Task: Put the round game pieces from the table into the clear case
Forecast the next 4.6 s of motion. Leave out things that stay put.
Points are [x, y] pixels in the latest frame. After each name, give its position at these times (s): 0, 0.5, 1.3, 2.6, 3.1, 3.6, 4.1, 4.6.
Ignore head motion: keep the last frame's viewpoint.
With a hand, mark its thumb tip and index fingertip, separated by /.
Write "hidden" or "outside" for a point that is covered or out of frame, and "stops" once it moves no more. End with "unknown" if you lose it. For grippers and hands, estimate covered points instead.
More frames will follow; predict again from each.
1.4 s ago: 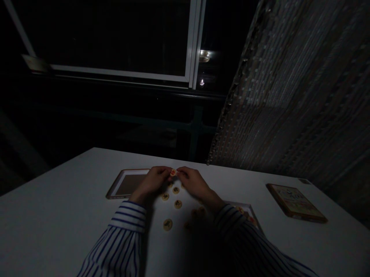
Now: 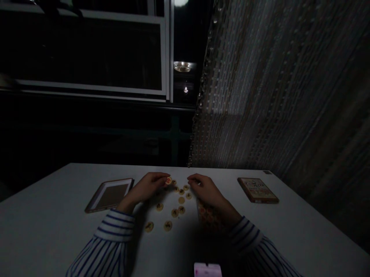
round wooden game piece with red character: [168, 181] [176, 182] [195, 188] [206, 207] [214, 215] [214, 216] [214, 215] [212, 213]
left hand: [168, 179]/[172, 177] [175, 180]/[177, 177] [194, 187]/[193, 184] [208, 209]/[205, 201] [215, 219]/[213, 212] [216, 221]/[214, 213] [214, 217]/[212, 211] [213, 216]/[212, 208]
right hand: [191, 181]/[187, 179] [201, 181]/[196, 179] [208, 176]/[203, 175] [223, 208]/[216, 203] [217, 216]/[210, 216] [217, 217]/[211, 214] stops

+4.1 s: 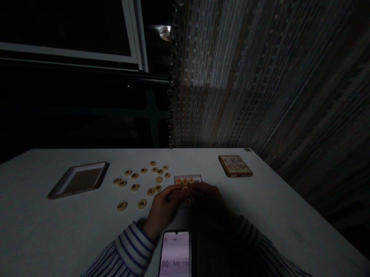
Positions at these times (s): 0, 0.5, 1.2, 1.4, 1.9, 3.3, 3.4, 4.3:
round wooden game piece with red character: [186, 191] [184, 189] [182, 193] [182, 192] [186, 190] [201, 177] [202, 176] [198, 179]
left hand: [185, 193]/[186, 187] [184, 191]/[185, 184] [182, 191]/[184, 189] [181, 190]/[184, 189] [185, 192]/[189, 188] [176, 194]/[180, 185] stops
right hand: [191, 190]/[185, 189] [190, 192]/[184, 189] [186, 195]/[182, 200] [187, 195]/[184, 200] [188, 193]/[185, 193] [202, 182]/[201, 173] [204, 179]/[203, 171] [198, 181]/[198, 177]

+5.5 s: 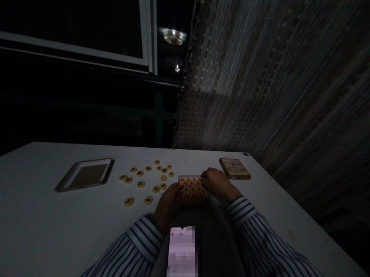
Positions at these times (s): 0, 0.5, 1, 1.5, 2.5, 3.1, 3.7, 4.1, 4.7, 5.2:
right hand: [203, 180]/[203, 177] [202, 180]/[204, 179] [203, 180]/[203, 179] [205, 179]/[202, 178] [204, 179]/[202, 179] [208, 184]/[205, 183] [204, 185]/[207, 185] [205, 184]/[206, 185] [206, 192]/[205, 189] [205, 193]/[204, 191]

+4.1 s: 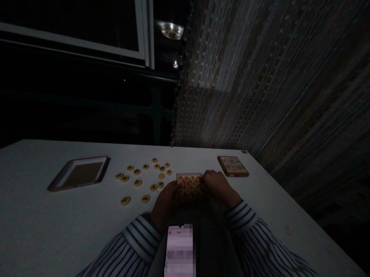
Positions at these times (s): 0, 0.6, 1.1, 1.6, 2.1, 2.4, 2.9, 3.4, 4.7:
right hand: [202, 182]/[204, 183] [204, 190]/[203, 187] [202, 191]/[202, 189] [203, 191]/[202, 188] [208, 192]/[205, 188] [206, 196]/[205, 191] [207, 194]/[206, 191] [204, 190]/[205, 188] [205, 183]/[205, 183]

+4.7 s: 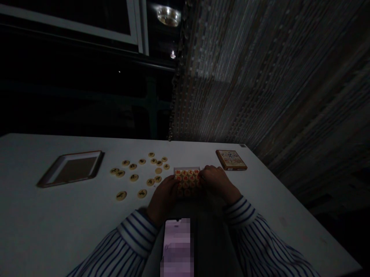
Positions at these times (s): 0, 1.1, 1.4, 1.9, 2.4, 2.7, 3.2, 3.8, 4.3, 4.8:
left hand: [177, 185]/[182, 181] [177, 184]/[182, 181] [177, 185]/[182, 181] [177, 185]/[183, 181] [177, 185]/[182, 181] [177, 185]/[182, 181] [177, 184]/[182, 181] [177, 184]/[182, 181] [178, 184]/[182, 179] [179, 197]/[182, 179]
right hand: [203, 177]/[203, 177] [201, 176]/[203, 177] [202, 176]/[202, 176] [201, 176]/[203, 178] [202, 177]/[203, 178] [202, 183]/[204, 183] [201, 184]/[204, 183] [200, 175]/[201, 174] [203, 176]/[201, 173] [204, 196]/[198, 185]

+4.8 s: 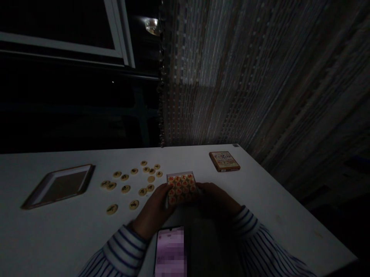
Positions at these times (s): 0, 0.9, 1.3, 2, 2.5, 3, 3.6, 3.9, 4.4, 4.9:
round wooden game piece with black character: [159, 175] [159, 175] [159, 175] [159, 175] [159, 175] [159, 173] [156, 172] [155, 176] [155, 183] [155, 185]
left hand: [173, 204]/[174, 185] [174, 202]/[175, 185] [153, 185]/[152, 176] [143, 187]/[141, 177] [147, 188]/[147, 181] [146, 187]/[148, 181] [144, 186]/[147, 180] [143, 184]/[148, 179] [149, 184]/[153, 180] [151, 185]/[154, 181]
right hand: [197, 200]/[192, 190] [199, 195]/[197, 181] [204, 185]/[201, 183] [183, 179]/[181, 177] [159, 177]/[158, 170] [159, 176]/[159, 172] [157, 175]/[154, 168] [156, 180]/[152, 173] [154, 188]/[151, 180] [167, 187]/[164, 176]

